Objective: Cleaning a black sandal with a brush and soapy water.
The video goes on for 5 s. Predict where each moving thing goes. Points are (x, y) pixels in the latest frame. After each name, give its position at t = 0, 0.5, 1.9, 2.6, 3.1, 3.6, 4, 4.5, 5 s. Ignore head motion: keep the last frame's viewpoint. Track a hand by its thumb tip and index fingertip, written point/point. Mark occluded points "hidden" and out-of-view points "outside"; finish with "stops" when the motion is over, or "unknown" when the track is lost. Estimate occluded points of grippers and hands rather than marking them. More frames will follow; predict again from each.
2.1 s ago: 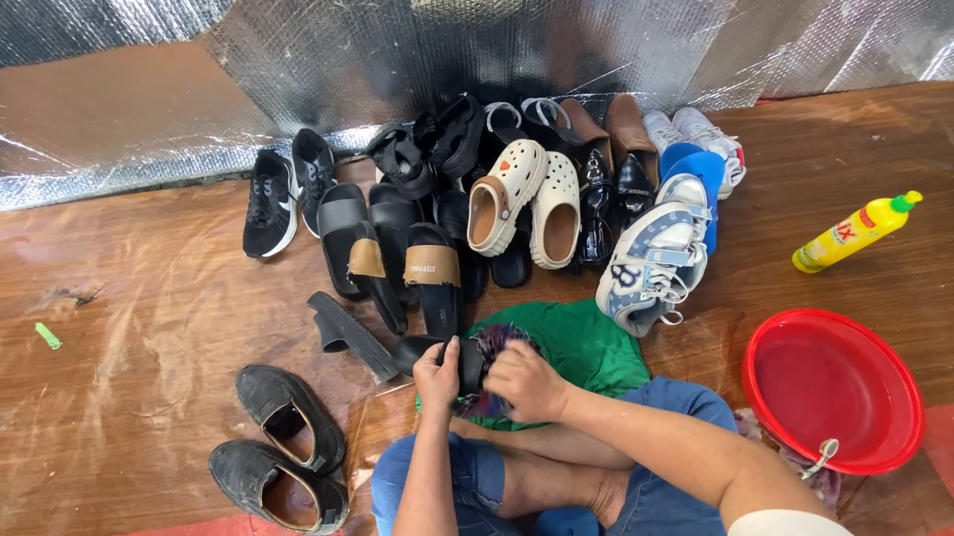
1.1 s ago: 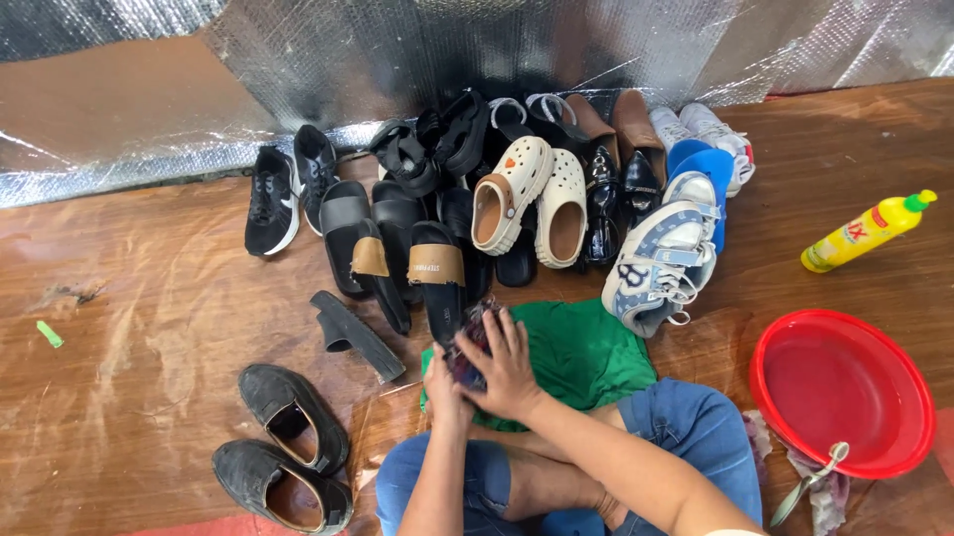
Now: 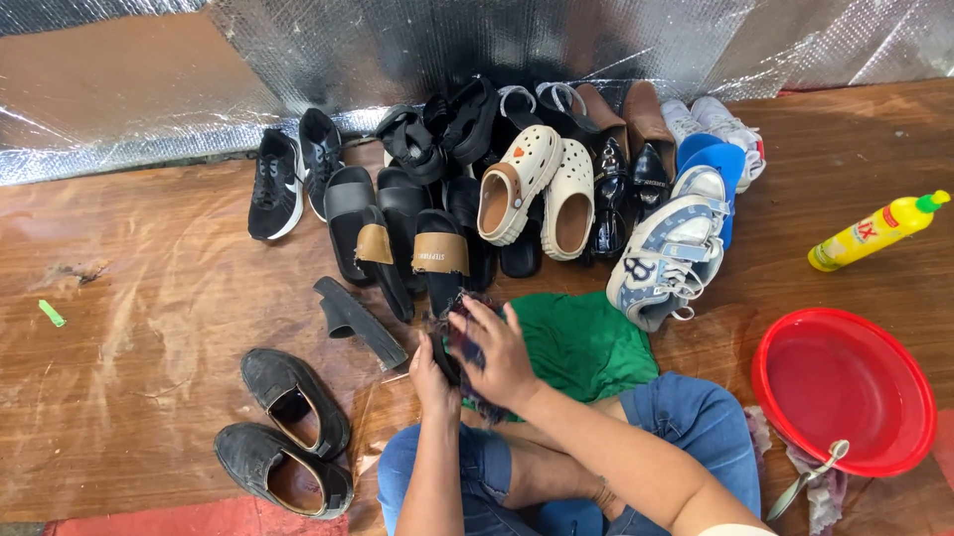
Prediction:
black slide sandal: (446, 354) (467, 360) (518, 278) (586, 261) stops
black slide sandal: (358, 322) (358, 322) (358, 322) (358, 322) (358, 322) (358, 322) (359, 333) (356, 327) (462, 350)
dark purple patterned cloth: (477, 360) (511, 394) (551, 412) (583, 394) (551, 412) (547, 417) (554, 411) (562, 411) (711, 386)
left hand: (421, 333)/(435, 338) (447, 332)/(455, 337) (513, 300)/(516, 294) (585, 281)/(592, 285) (451, 315)/(458, 317) (318, 356)/(332, 352) (314, 359)/(321, 361) (311, 353)/(322, 335) (416, 324)/(418, 331)
right hand: (451, 349)/(448, 314) (473, 330)/(484, 318) (547, 448)/(543, 431) (543, 445)/(546, 438) (540, 444)/(546, 437) (546, 446)/(552, 437) (553, 448)/(557, 433) (544, 452)/(556, 431) (749, 360)/(760, 362)

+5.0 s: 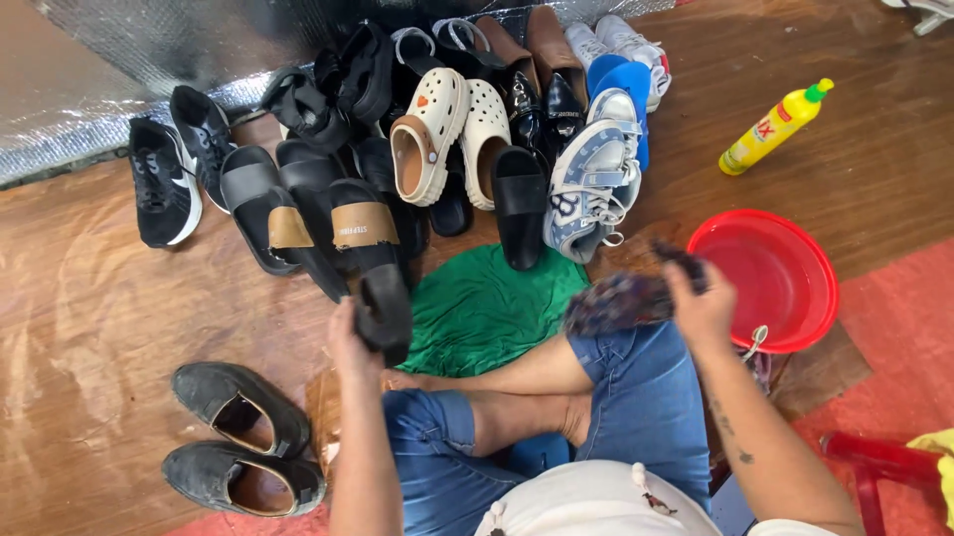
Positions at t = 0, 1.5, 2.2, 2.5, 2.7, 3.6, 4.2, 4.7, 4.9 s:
black slide sandal: (383, 313) (477, 311) (425, 278) (414, 279) (426, 261) (418, 277) stops
dark purple patterned cloth: (629, 296) (583, 273) stops
toothbrush: (753, 347) (753, 347) (753, 347) (753, 347) (716, 344) (766, 293) (736, 298) (754, 303) (755, 306)
left hand: (342, 296)/(346, 303) (461, 289)/(451, 284) (431, 312)/(404, 293) (419, 312)/(391, 300) (422, 308)/(394, 294) (411, 306)/(386, 305) stops
right hand: (661, 266)/(671, 266) (482, 354)/(491, 283) (574, 291)/(576, 263) (687, 341)/(723, 330) (687, 360)/(727, 359) (741, 324)/(743, 330) (731, 329)/(736, 337) (740, 340)/(741, 346) (735, 335)/(738, 346)

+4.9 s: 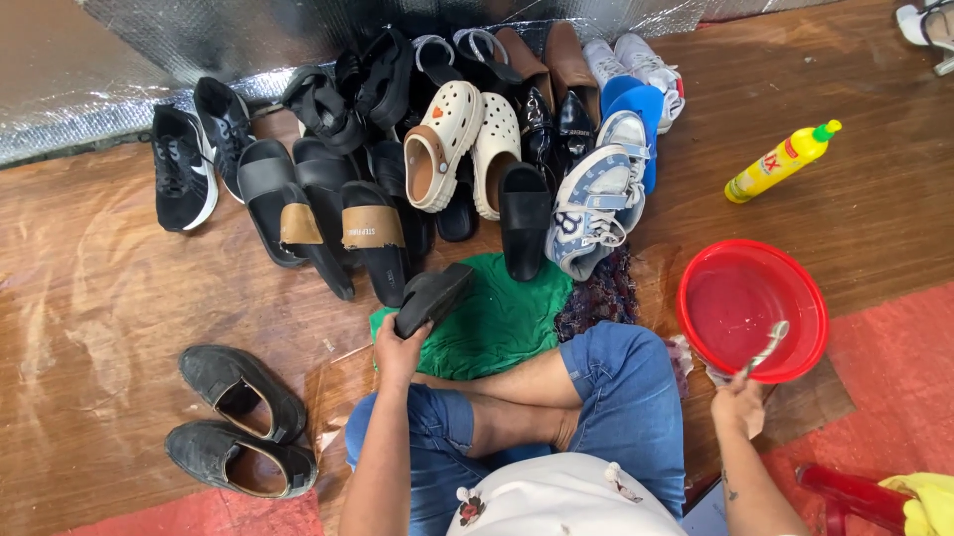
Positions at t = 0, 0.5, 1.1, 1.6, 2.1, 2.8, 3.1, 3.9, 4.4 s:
black slide sandal: (434, 298) (437, 309) (432, 318) stops
toothbrush: (765, 351) (560, 285) (453, 318) (455, 318) (481, 299) (481, 293) (482, 296) (444, 333) (474, 301)
left hand: (427, 326)/(403, 317) (432, 350)/(408, 339) (411, 362)/(396, 344) (403, 365)/(397, 342) (401, 366)/(397, 344) (400, 368)/(395, 344) (400, 367)/(398, 343) (416, 362)/(404, 340) (419, 360)/(404, 338)
right hand: (742, 372)/(745, 382) (576, 314)/(572, 299) (481, 344)/(468, 330) (479, 346)/(469, 331) (504, 328)/(497, 314) (498, 324)/(491, 312) (499, 322)/(495, 311) (475, 360)/(464, 343) (497, 329)/(490, 314)

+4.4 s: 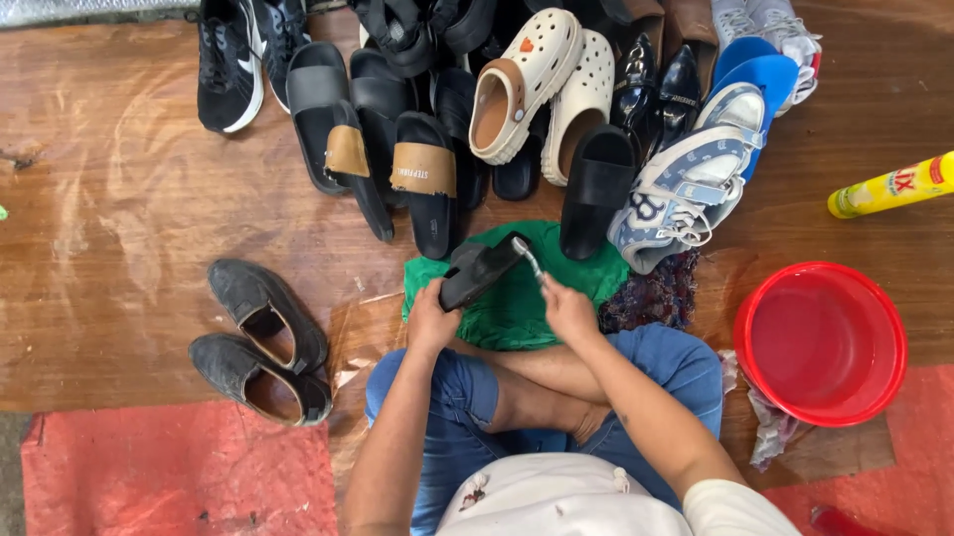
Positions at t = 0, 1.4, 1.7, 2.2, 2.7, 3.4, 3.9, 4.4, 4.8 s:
black slide sandal: (481, 270) (498, 272) (490, 269) (490, 265) (493, 267) (497, 278) (490, 279) (488, 278) (495, 292)
toothbrush: (532, 262) (502, 283) (519, 275) (494, 285) (513, 283) (502, 297) (504, 302) (524, 301) (700, 274)
left hand: (461, 309)/(448, 283) (454, 309)/(464, 284) (447, 304)/(460, 280) (448, 308)/(454, 279) (448, 302)/(452, 262) (478, 298)/(451, 263) (450, 283)/(447, 273) (441, 277)/(438, 271) (452, 291)/(430, 278)
right hand: (547, 294)/(542, 276) (524, 314)/(515, 291) (541, 307)/(533, 286) (520, 314)/(510, 292) (539, 313)/(529, 292) (524, 324)/(517, 304) (528, 331)/(518, 309) (537, 323)/(529, 305) (687, 302)/(688, 301)

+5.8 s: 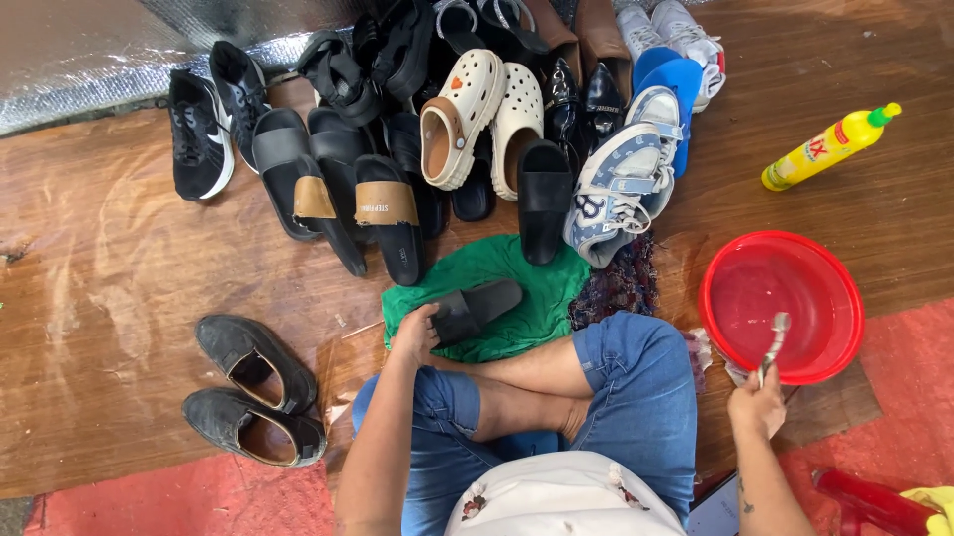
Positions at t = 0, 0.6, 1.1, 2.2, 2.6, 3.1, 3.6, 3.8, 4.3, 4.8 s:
black slide sandal: (471, 310) (432, 286) (437, 297) (439, 296) (435, 283) (431, 284) (408, 276) (421, 276) (448, 309) (443, 315)
toothbrush: (774, 347) (782, 346) (536, 290) (465, 315) (452, 309) (442, 306) (457, 288) (453, 292) (476, 317) (450, 328)
left hand: (431, 306)/(442, 309) (377, 297)/(405, 291) (347, 309)/(399, 299) (349, 323)/(404, 309) (347, 324)/(398, 303) (364, 322)/(412, 286) (468, 346)/(425, 304) (455, 336)/(427, 308) (459, 327)/(448, 317) (445, 327)/(441, 328)
right hand: (755, 375)/(771, 363) (760, 376)/(788, 361) (556, 322)/(553, 304) (492, 336)/(482, 318) (480, 329)/(474, 311) (469, 322)/(466, 312) (477, 313)/(474, 298) (478, 314)/(476, 307) (487, 348)/(491, 346) (470, 352)/(474, 352)

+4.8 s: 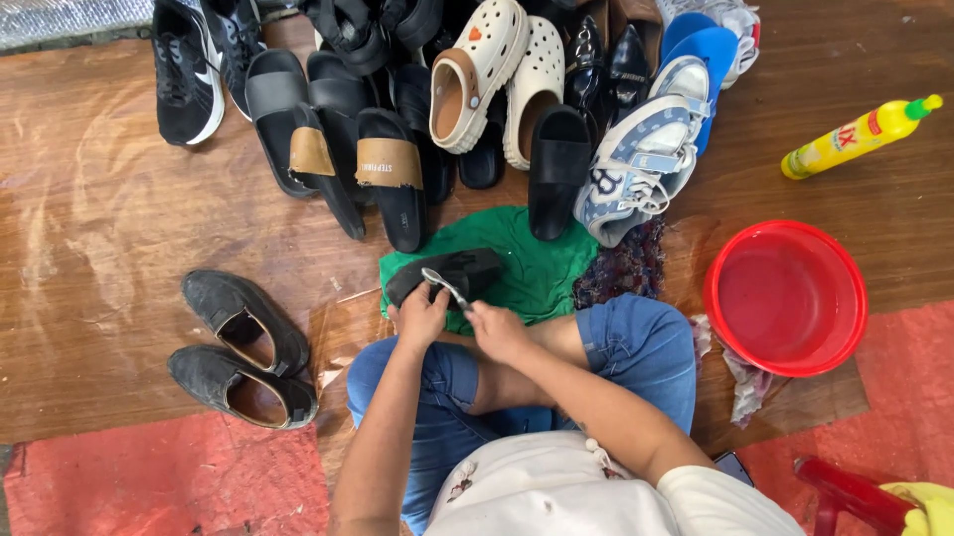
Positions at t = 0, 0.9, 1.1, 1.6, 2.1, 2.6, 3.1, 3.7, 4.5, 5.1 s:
toothbrush: (452, 292) (486, 277) (465, 287) (500, 271) (464, 279) (508, 266) (475, 280) (499, 270) (488, 267) (478, 271)
left hand: (446, 291)/(441, 291) (445, 295)/(435, 309) (444, 288)/(435, 300) (437, 286)/(423, 289) (451, 289)/(443, 303) (453, 292)/(440, 304) (445, 286)/(435, 299) (434, 264)/(418, 272) (448, 274)/(437, 274) (454, 306)/(443, 284)
right hand: (471, 318)/(474, 318) (499, 306)/(500, 316) (481, 322)/(488, 331) (507, 298)/(517, 307) (482, 307)/(491, 317) (513, 287)/(521, 303) (486, 308)/(493, 322) (505, 296)/(508, 313) (499, 291)/(499, 304) (490, 297)/(493, 312)

